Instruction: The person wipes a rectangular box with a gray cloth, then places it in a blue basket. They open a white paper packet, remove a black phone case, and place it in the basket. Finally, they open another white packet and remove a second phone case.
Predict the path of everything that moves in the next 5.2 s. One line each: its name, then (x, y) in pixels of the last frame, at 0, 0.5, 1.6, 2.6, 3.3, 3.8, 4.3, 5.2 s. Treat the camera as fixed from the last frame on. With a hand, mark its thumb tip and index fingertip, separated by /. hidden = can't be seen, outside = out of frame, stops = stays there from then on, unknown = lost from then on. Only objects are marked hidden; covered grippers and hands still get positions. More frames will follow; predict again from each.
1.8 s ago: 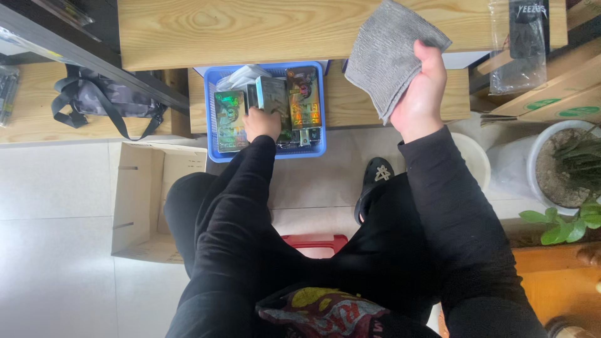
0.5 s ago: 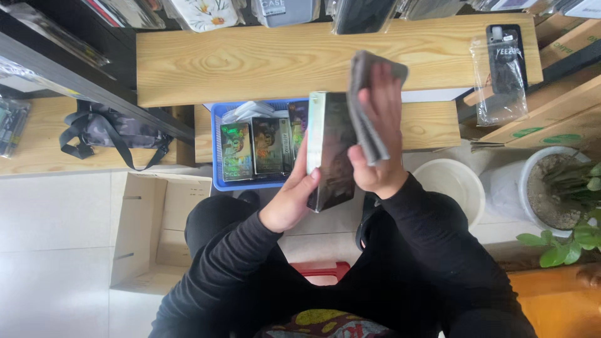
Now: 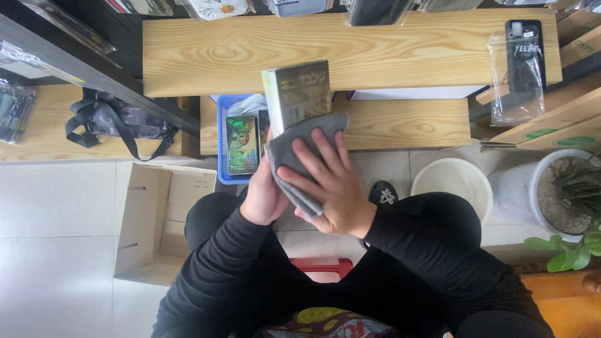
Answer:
gray cloth: (305, 155) (346, 139) (326, 139) (371, 121) (298, 177) (364, 139) (398, 130) (377, 158)
shrink-wrapped holographic box: (299, 113) (273, 113) (317, 134) (312, 132) (279, 117) (297, 121) (355, 161) (349, 171)
left hand: (266, 144)/(274, 115) (255, 137)/(246, 104) (299, 151)/(304, 121) (293, 146)/(301, 116) (256, 134)/(260, 109) (288, 152)/(278, 114) (335, 197)/(343, 160) (335, 189)/(345, 157)
right hand: (295, 217)/(276, 172) (385, 129)/(346, 105) (320, 181)/(309, 132) (386, 147)/(374, 91) (290, 229)/(270, 192) (407, 147)/(385, 123) (435, 167)/(385, 110) (415, 203)/(363, 145)

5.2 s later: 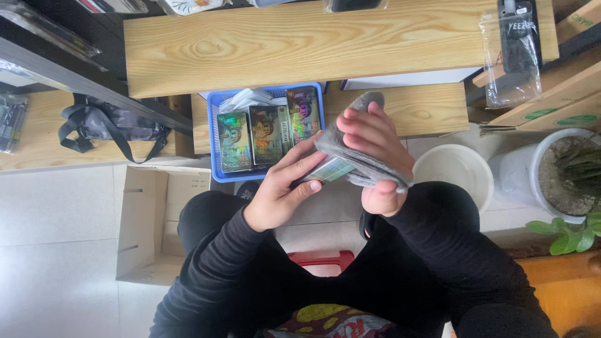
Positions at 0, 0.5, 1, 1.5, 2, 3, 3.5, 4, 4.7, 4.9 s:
gray cloth: (357, 150) (356, 158) (377, 114) (311, 132) (307, 180) (292, 192) (353, 117) (311, 188) (354, 117) (326, 136)
shrink-wrapped holographic box: (333, 164) (332, 166) (319, 142) (308, 131) (226, 103) (249, 103) (312, 137) (228, 94) (312, 133) (283, 117)
left hand: (320, 184)/(328, 150) (320, 183)/(327, 150) (291, 165)/(307, 133) (278, 150)/(309, 133) (219, 130)/(223, 107) (237, 128)/(237, 103) (301, 156)/(286, 116) (217, 124)/(221, 101) (305, 158)/(282, 118) (276, 138)/(252, 106)
right hand: (396, 195)/(343, 137) (376, 208)/(335, 147) (419, 108)/(404, 93) (296, 185)/(277, 136) (333, 173)/(287, 157) (314, 230)/(279, 187) (358, 147)/(345, 87) (342, 185)/(293, 164) (358, 143)/(356, 84) (323, 168)/(319, 116)

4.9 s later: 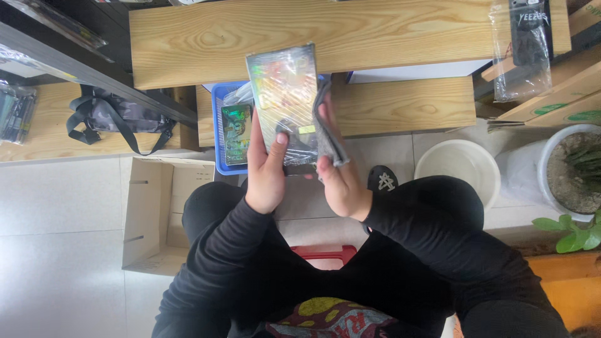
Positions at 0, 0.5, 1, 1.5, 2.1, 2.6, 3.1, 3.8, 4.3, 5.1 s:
gray cloth: (328, 127) (304, 165) (325, 91) (285, 153) (322, 175) (324, 107) (288, 155) (350, 121) (299, 149) (300, 196)
shrink-wrapped holographic box: (285, 108) (222, 84) (315, 133) (256, 86) (249, 88) (312, 123) (274, 99) (294, 113) (299, 105) (231, 97)
left hand: (279, 129)/(255, 97) (210, 116)/(208, 96) (319, 161)/(311, 129) (239, 125)/(239, 99) (256, 135)/(247, 98) (333, 170)/(293, 114) (259, 133)/(254, 100) (304, 142)/(269, 105) (311, 165)/(278, 112) (236, 117)/(226, 99)
right hand: (324, 159)/(322, 106) (325, 162)/(299, 133) (321, 150)/(305, 91) (286, 213)/(257, 174) (355, 174)/(294, 154) (326, 165)/(310, 105) (297, 202)/(269, 162) (381, 146)/(336, 91) (313, 196)/(285, 148) (323, 171)/(287, 170)

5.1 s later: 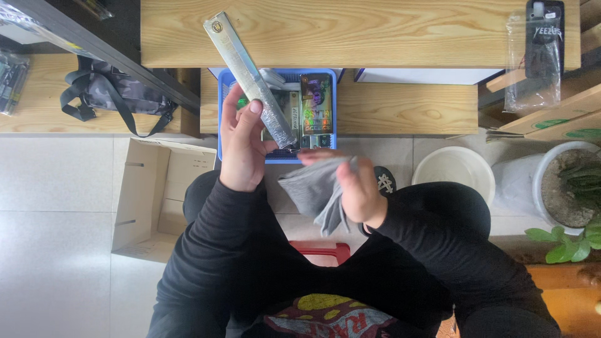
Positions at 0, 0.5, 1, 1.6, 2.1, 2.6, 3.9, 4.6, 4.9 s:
gray cloth: (317, 191) (375, 119) (370, 122) (335, 114) (291, 169) (342, 100) (316, 132) (355, 136) (376, 138)
shrink-wrapped holographic box: (252, 83) (331, 103) (325, 122) (320, 137) (268, 99) (327, 144) (308, 111) (278, 102) (346, 160)
left hand: (257, 104)/(244, 84) (305, 133)/(299, 104) (306, 139)/(309, 102) (302, 136)/(311, 108) (233, 105)/(285, 83) (318, 140)/(330, 112) (281, 113)/(311, 99) (260, 126)/(259, 80) (339, 183)/(347, 140)
right hand: (344, 166)/(305, 162) (398, 111)/(380, 99) (378, 117)/(364, 90) (322, 168)/(319, 109) (293, 222)/(266, 185) (333, 146)/(332, 93) (305, 178)/(290, 131) (402, 146)/(388, 126) (419, 193)/(369, 136)

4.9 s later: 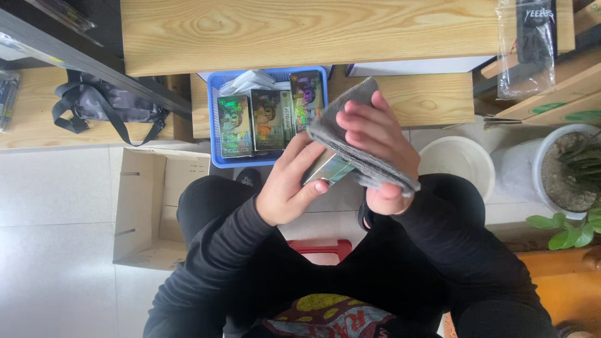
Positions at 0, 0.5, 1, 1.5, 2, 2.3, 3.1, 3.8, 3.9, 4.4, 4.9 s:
gray cloth: (355, 139) (369, 137) (378, 130) (382, 121) (374, 156) (382, 144) (383, 142) (380, 119) (373, 117) (295, 156) (316, 146)
shrink-wrapped holographic box: (331, 161) (341, 165) (341, 151) (344, 150) (335, 136) (334, 133) (340, 141) (334, 142) (312, 134) (284, 109) (215, 102)
left hand: (323, 185)/(331, 140) (327, 190)/(335, 145) (330, 187)/(334, 131) (330, 190)/(337, 134) (331, 175)/(328, 127) (332, 175)/(329, 122) (337, 184)/(336, 130) (315, 174)/(322, 121) (293, 147)/(305, 107) (258, 116)/(292, 105) (188, 106)/(213, 81)
right hand: (401, 194)/(348, 137) (407, 187)/(351, 135) (414, 174)/(362, 109) (408, 158)/(363, 101) (410, 195)/(352, 137) (422, 174)/(360, 119) (415, 178)/(361, 122) (413, 100)/(377, 86) (418, 105)/(398, 94) (285, 209)/(265, 162) (348, 128)/(323, 122)

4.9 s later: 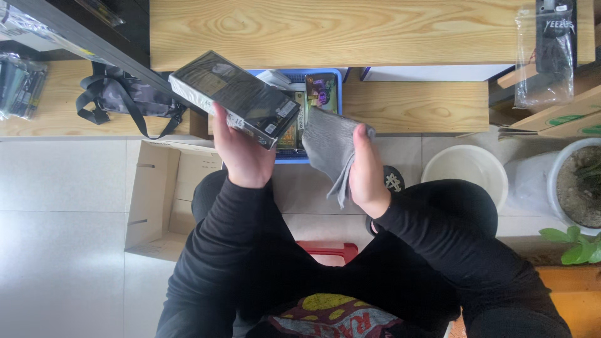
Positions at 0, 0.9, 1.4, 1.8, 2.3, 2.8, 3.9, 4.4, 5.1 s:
gray cloth: (331, 146) (367, 141) (366, 123) (346, 140) (329, 158) (353, 129) (365, 127) (334, 154) (304, 163)
shrink-wrapped holographic box: (237, 98) (291, 133) (295, 137) (270, 118) (274, 121) (274, 123) (294, 154) (232, 115) (292, 100)
left hand: (212, 101)/(235, 78) (332, 161)/(316, 130) (334, 170)/(317, 145) (276, 133)/(283, 102) (272, 136)/(293, 112) (273, 139)/(285, 108) (345, 193)/(298, 111) (289, 137)/(240, 103) (268, 107)/(319, 114)
right hand: (363, 128)/(338, 122) (382, 136)/(352, 115) (394, 114)/(363, 95) (360, 190)/(340, 130) (328, 218)/(318, 157) (367, 143)/(347, 107) (391, 127)/(344, 109) (365, 138)/(327, 119) (312, 223)/(287, 170)

